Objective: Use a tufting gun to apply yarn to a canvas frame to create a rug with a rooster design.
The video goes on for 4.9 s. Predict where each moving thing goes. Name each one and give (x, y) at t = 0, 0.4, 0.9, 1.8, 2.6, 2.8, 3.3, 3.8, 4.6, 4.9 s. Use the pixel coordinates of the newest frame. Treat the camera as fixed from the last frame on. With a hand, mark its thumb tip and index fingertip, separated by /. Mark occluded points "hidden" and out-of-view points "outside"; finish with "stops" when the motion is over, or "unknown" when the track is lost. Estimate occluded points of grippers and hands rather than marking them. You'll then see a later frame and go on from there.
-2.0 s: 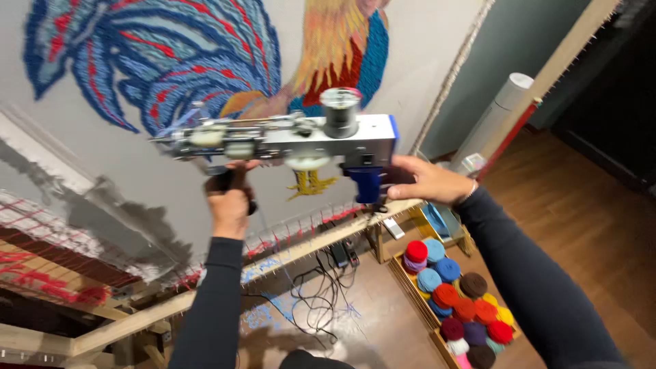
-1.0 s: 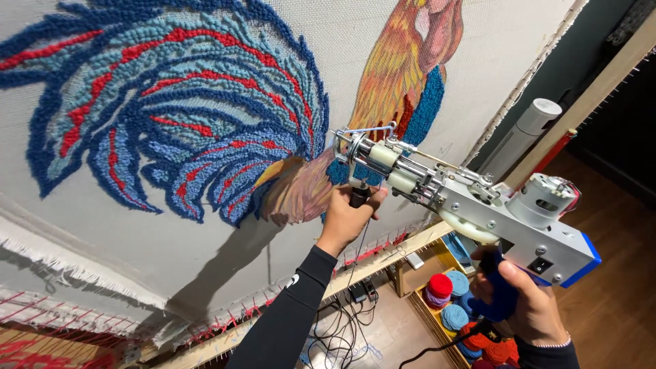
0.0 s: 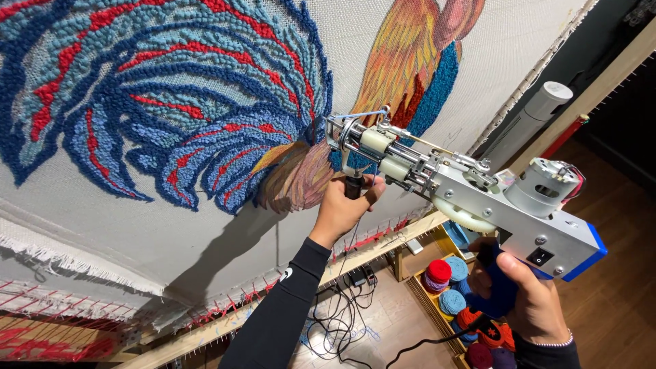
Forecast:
silver and blue tufting gun: (474, 200) (472, 197) (415, 194) (407, 182) (401, 179) (402, 178) (403, 172) (471, 194) (501, 215) (488, 211)
left hand: (381, 186)/(380, 185) (381, 184)/(379, 181) (350, 158)/(349, 167) (341, 155)/(344, 155) (338, 151)/(337, 157) (338, 153)/(345, 137) (342, 136)/(339, 145) (372, 164)/(375, 160) (395, 186)/(399, 193) (391, 197)/(387, 201)
right hand: (505, 257)/(476, 249) (503, 255)/(477, 246) (428, 258)/(431, 259) (411, 244)/(409, 244) (409, 241)/(410, 245) (408, 242)/(411, 244) (413, 241)/(417, 244) (494, 272)/(485, 247) (536, 292)/(500, 261) (519, 283)/(488, 257)

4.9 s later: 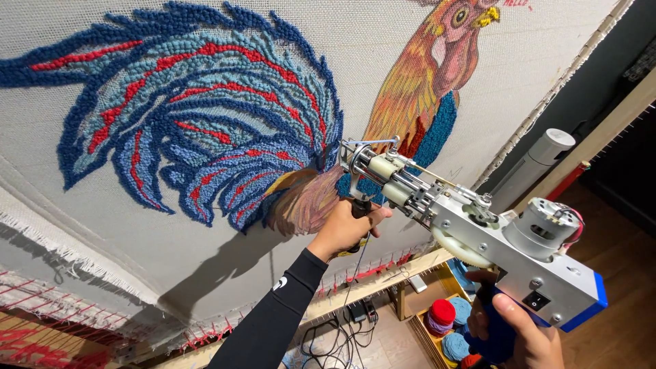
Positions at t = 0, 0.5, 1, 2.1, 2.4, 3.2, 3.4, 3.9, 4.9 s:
silver and blue tufting gun: (472, 231) (461, 221) (404, 214) (455, 223) (485, 237) (501, 234) (499, 231) (487, 234) (474, 234)
left hand: (388, 214)/(384, 219) (381, 207)/(375, 217) (340, 189)/(343, 182) (374, 195)/(375, 194) (392, 200)/(393, 206) (329, 142)/(339, 141) (347, 168)/(355, 172) (330, 156)/(338, 155) (383, 218)/(382, 200)
right hand: (497, 295)/(473, 273) (485, 283)/(464, 265) (406, 272)/(409, 269) (473, 293)/(462, 273) (513, 311)/(485, 286) (531, 308)/(500, 283) (528, 304)/(499, 282) (514, 306)/(489, 284) (504, 304)/(479, 281)

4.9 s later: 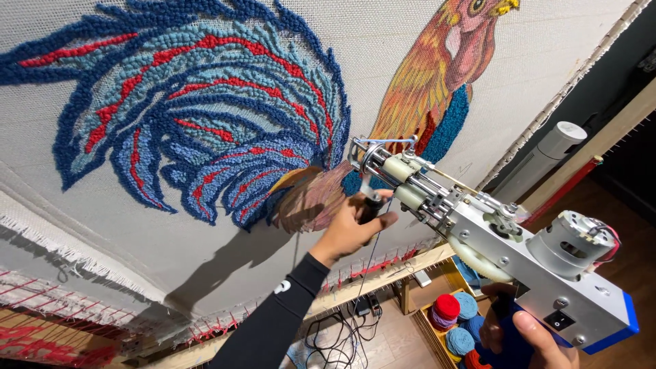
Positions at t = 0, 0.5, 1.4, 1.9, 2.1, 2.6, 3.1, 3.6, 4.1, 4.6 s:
silver and blue tufting gun: (490, 240) (475, 237) (408, 215) (415, 213) (414, 211) (423, 211) (427, 210) (427, 206) (458, 218) (524, 242)
left hand: (393, 221)/(392, 202) (384, 209)/(383, 208) (353, 184)/(354, 191) (342, 190)/(354, 173) (339, 193)/(348, 174) (350, 174)/(352, 170) (346, 184)/(349, 167) (342, 183)/(354, 165) (377, 186)/(377, 172) (419, 201)/(421, 206)
right hand: (522, 316)/(493, 289) (505, 309)/(482, 283) (417, 287)/(427, 267) (417, 276)/(408, 271) (418, 273)/(408, 266) (430, 270)/(413, 265) (436, 272)/(419, 266) (434, 271)/(422, 266) (464, 290)/(453, 270) (554, 347)/(516, 311)

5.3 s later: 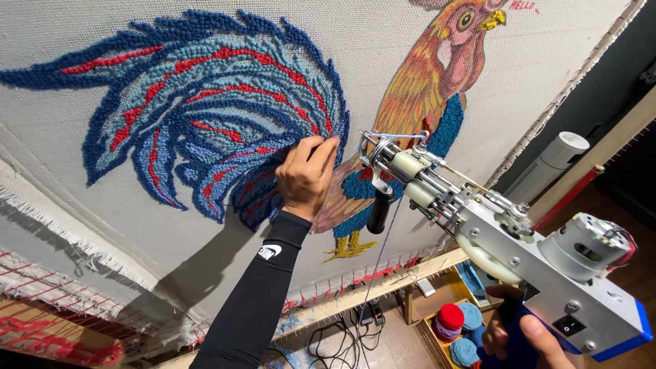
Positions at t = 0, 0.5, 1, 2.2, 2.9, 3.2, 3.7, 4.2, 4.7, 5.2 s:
silver and blue tufting gun: (500, 242) (486, 241) (472, 230) (417, 204) (462, 221) (496, 233) (522, 241) (515, 247) (485, 237) (484, 235)
left hand: (336, 146)/(333, 139) (355, 187)/(348, 184) (391, 212)/(384, 198) (354, 175)/(348, 170) (378, 190)/(381, 185) (397, 192)/(398, 193) (331, 139)/(346, 134) (363, 209)/(361, 209) (392, 208)/(392, 208) (389, 211)/(386, 216)
right hand: (529, 320)/(494, 292) (517, 317)/(484, 288) (502, 301)/(473, 277) (423, 264)/(421, 254) (487, 297)/(467, 274) (527, 312)/(486, 287) (558, 328)/(508, 294) (554, 330)/(510, 298) (519, 314)/(488, 289) (519, 309)/(485, 286)

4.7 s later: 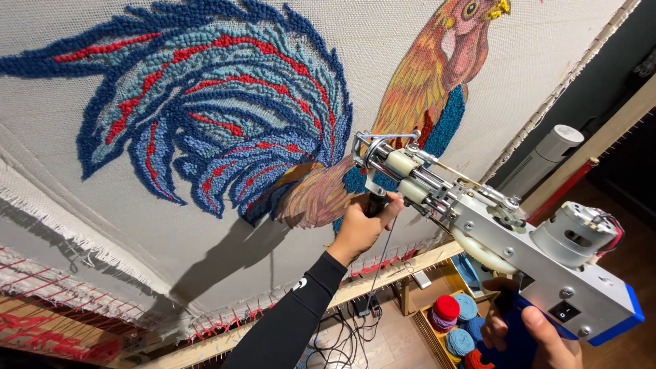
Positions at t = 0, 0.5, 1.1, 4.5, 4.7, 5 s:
silver and blue tufting gun: (495, 234) (493, 232) (479, 230) (397, 213) (411, 213) (469, 227)
left hand: (399, 204)/(399, 204) (396, 207)/(393, 212) (388, 203)/(385, 204) (343, 179)/(342, 190) (352, 185)/(350, 191) (377, 204)/(380, 205)
right hand: (530, 311)/(495, 286) (530, 307)/(493, 283) (515, 300)/(481, 276) unknown

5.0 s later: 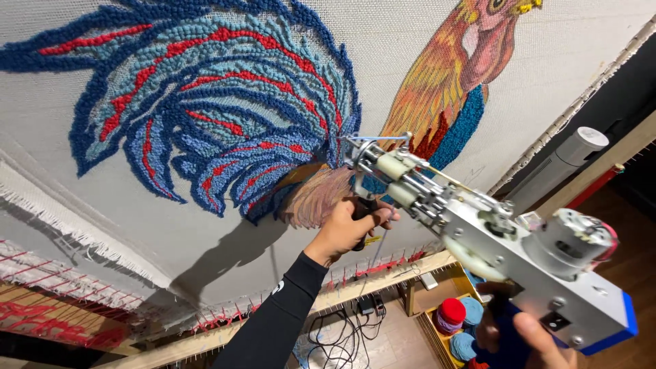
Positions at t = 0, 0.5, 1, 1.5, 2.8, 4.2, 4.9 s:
silver and blue tufting gun: (486, 241) (512, 248) (533, 250) (514, 250) (514, 246) (435, 214) (445, 215)
left hand: (385, 211)/(389, 212) (394, 222)/(398, 224) (409, 227)/(402, 225) (409, 221)/(405, 223) (402, 210)/(406, 215) (359, 173)/(363, 171) (363, 170)/(368, 168)
right hand: (521, 320)/(492, 286) (552, 330)/(503, 296) (577, 339)/(521, 300) (561, 336)/(510, 299) (564, 333)/(508, 299) (434, 285)/(428, 273) (446, 285)/(425, 275)

